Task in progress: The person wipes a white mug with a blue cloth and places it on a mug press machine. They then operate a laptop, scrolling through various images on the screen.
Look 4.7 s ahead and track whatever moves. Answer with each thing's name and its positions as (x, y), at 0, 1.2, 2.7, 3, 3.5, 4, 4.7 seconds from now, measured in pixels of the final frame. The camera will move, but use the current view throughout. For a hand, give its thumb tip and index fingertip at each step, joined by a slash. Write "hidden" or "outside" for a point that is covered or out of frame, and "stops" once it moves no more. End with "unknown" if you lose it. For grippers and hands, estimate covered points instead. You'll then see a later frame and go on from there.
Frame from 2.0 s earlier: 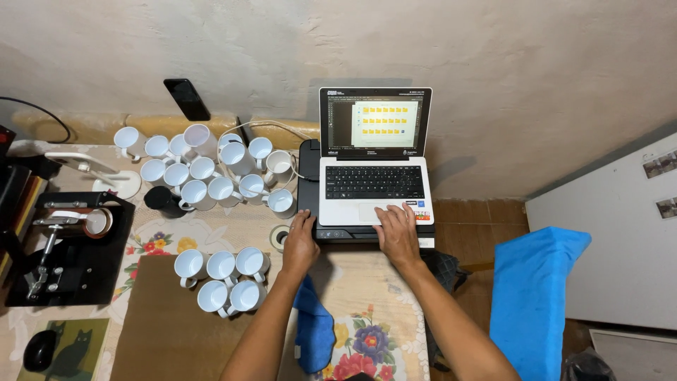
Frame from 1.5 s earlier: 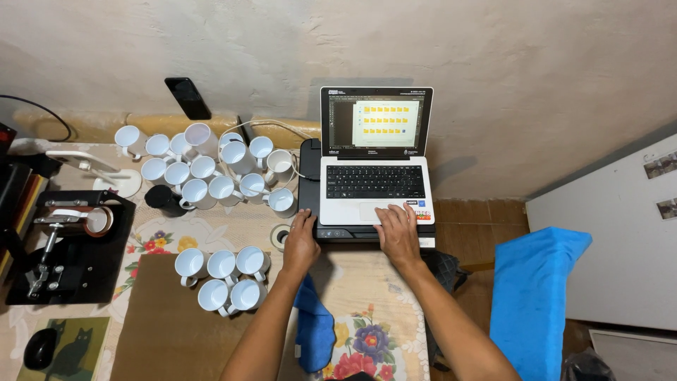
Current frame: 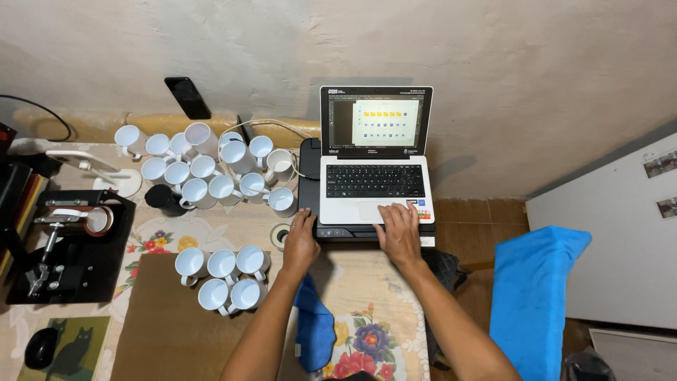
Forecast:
right hand: (374, 225)/(378, 207) (376, 225)/(374, 210) (378, 224)/(370, 208) (379, 224)/(393, 196) (380, 227)/(415, 193) stops

